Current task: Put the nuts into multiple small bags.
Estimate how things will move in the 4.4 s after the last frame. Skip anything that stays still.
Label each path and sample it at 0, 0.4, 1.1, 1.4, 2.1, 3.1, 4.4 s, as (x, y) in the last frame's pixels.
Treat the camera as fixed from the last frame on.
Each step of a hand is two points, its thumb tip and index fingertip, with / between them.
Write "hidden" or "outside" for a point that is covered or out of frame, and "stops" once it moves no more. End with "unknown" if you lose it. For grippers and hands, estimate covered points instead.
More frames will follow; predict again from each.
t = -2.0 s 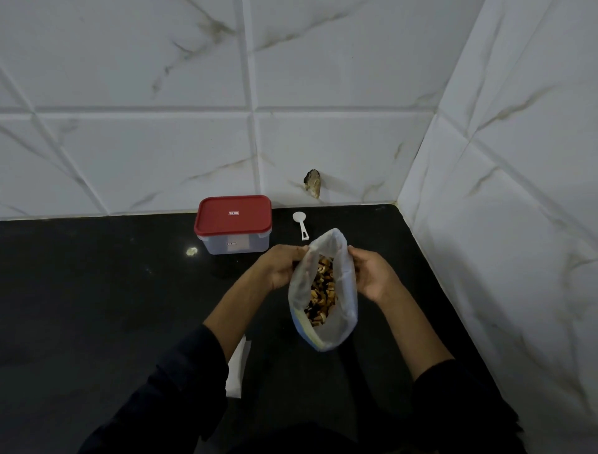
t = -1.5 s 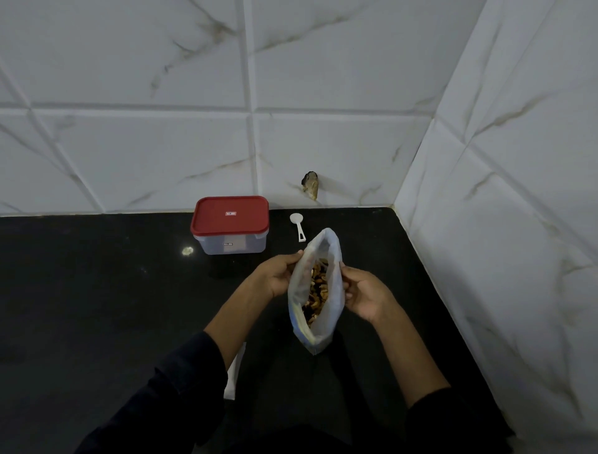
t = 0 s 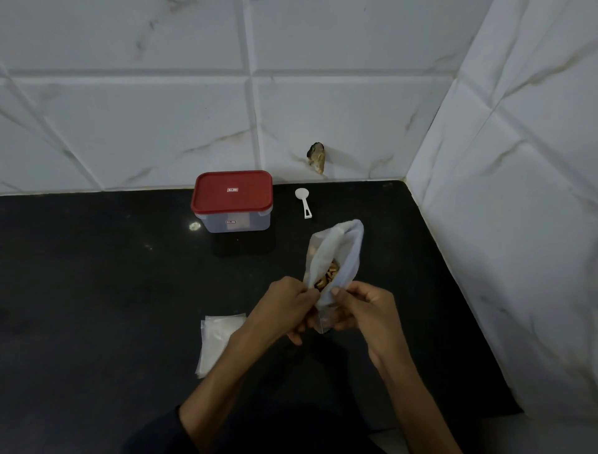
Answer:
large translucent bag of mixed nuts: (332, 272) (332, 268) (327, 269) (324, 265) (315, 269) (330, 277) (327, 282)
left hand: (316, 291)/(317, 311) (305, 282)/(317, 278) (311, 270)/(311, 280) (301, 264)/(310, 258) (306, 235)/(307, 243) (333, 242)/(333, 247) (314, 231)/(318, 242)
right hand: (332, 290)/(328, 293) (339, 291)/(333, 291) (332, 295)/(324, 293) (335, 299)/(327, 294) (334, 236)/(327, 244) (348, 228)/(354, 229) (348, 245)/(340, 250)

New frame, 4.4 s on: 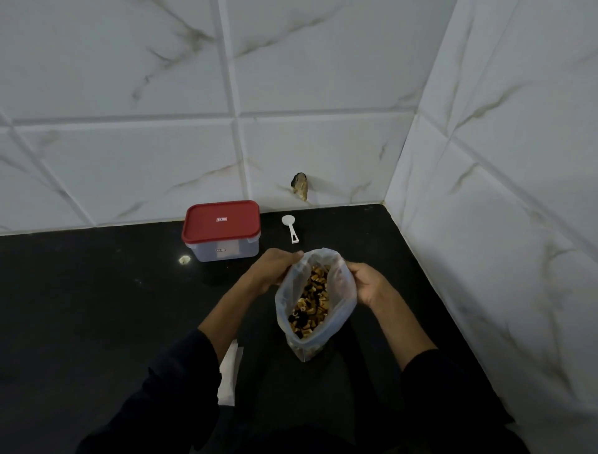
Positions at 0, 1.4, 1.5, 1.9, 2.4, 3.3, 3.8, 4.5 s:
large translucent bag of mixed nuts: (315, 301) (309, 299) (309, 300) (308, 302) (309, 292) (301, 295) (304, 294) (307, 298)
left hand: (300, 253)/(304, 263) (292, 297)/(287, 322) (295, 299)/(287, 325) (308, 327)/(300, 341) (282, 307)/(294, 311) (283, 318)/(288, 317) (291, 327)/(296, 324) (278, 343)/(276, 332)
right hand: (333, 265)/(325, 270) (317, 298)/(335, 319) (311, 301)/(333, 319) (315, 318)/(322, 322) (330, 312)/(320, 313) (320, 308)/(317, 327) (316, 314)/(312, 325) (336, 321)/(327, 320)

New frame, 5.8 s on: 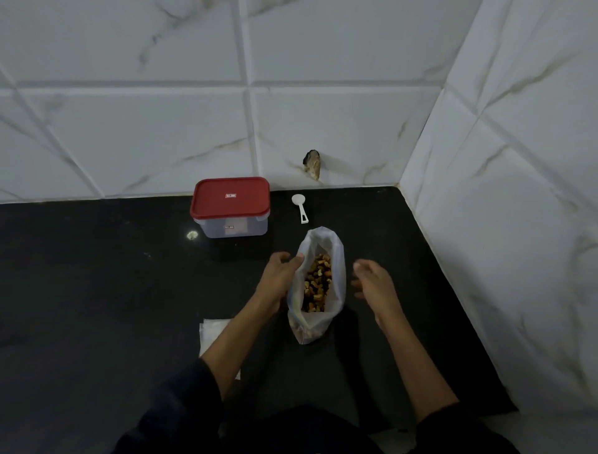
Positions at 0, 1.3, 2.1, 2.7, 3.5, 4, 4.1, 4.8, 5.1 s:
left hand: (302, 257)/(291, 258) (313, 237)/(318, 245) (301, 261)/(304, 258) (306, 281)/(298, 292) (292, 296)/(301, 300) (292, 300)/(300, 303) (286, 292)/(292, 298) (293, 287)/(302, 291) (291, 258)/(287, 256)
right hand: (355, 266)/(353, 260) (344, 251)/(333, 253) (338, 268)/(341, 280) (343, 275)/(344, 295) (337, 306)/(328, 306) (335, 308)/(327, 312) (338, 303)/(333, 308) (355, 301)/(346, 303) (344, 269)/(345, 272)

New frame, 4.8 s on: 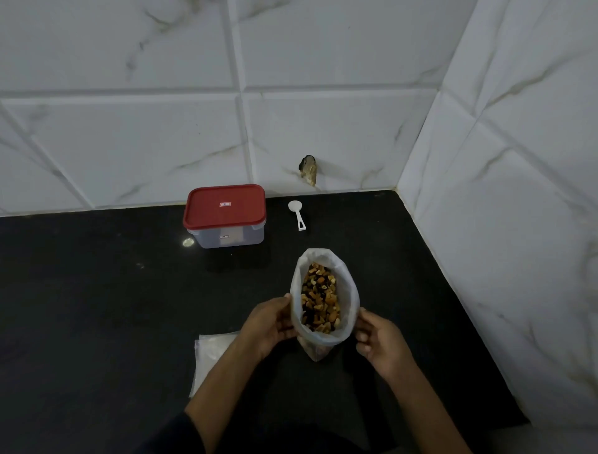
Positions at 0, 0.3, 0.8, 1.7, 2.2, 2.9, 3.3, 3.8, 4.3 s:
large translucent bag of mixed nuts: (322, 301) (319, 301) (318, 301) (319, 304) (321, 296) (317, 295) (322, 294) (310, 297) (309, 298)
left hand: (291, 299)/(301, 302) (289, 268)/(285, 266) (303, 259)/(303, 255) (300, 261)/(306, 264) (298, 278)/(305, 277) (296, 302)/(293, 315) (291, 298)/(299, 307) (276, 309)/(286, 308) (298, 314)/(299, 337)
right hand: (357, 312)/(347, 314) (344, 278)/(345, 281) (334, 263)/(334, 257) (343, 268)/(330, 271) (344, 289)/(336, 292) (333, 305)/(331, 316) (343, 314)/(337, 313) (367, 328)/(367, 319) (322, 321)/(322, 336)

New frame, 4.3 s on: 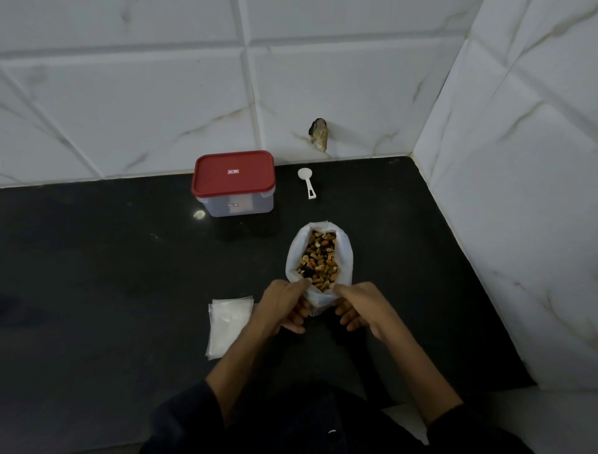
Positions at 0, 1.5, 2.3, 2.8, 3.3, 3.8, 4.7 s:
large translucent bag of mixed nuts: (320, 265) (322, 271) (323, 279) (326, 277) (322, 278) (321, 274) (322, 272)
left hand: (308, 280)/(309, 302) (314, 226)/(316, 226) (313, 229)/(312, 234) (305, 250)/(311, 251) (299, 275)/(296, 287) (305, 287)/(298, 312) (302, 301)/(309, 304)
right hand: (332, 287)/(332, 302) (334, 232)/(332, 223) (338, 240)/(332, 243) (339, 235)/(336, 242) (338, 273)/(345, 283) (334, 281)/(343, 305) (341, 310)/(336, 307)

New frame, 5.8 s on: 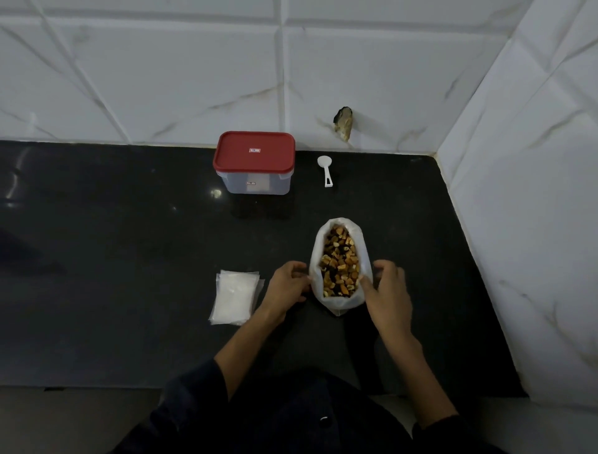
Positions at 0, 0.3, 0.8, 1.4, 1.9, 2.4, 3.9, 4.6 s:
small clear plastic bag: (235, 298) (235, 298) (235, 298) (197, 297) (204, 288) (259, 277) (268, 241) (278, 253)
left hand: (306, 276)/(306, 267) (258, 279)/(264, 274) (218, 289)/(220, 284) (225, 288)/(218, 275) (230, 270)/(238, 264) (262, 258)/(272, 253) (293, 251)/(292, 259) (289, 256)/(295, 264)
right hand: (361, 274)/(370, 262) (296, 272)/(293, 264) (243, 308)/(245, 295) (243, 312)/(248, 297) (256, 264)/(247, 262) (282, 264)/(274, 265) (293, 256)/(286, 250) (298, 263)/(289, 257)

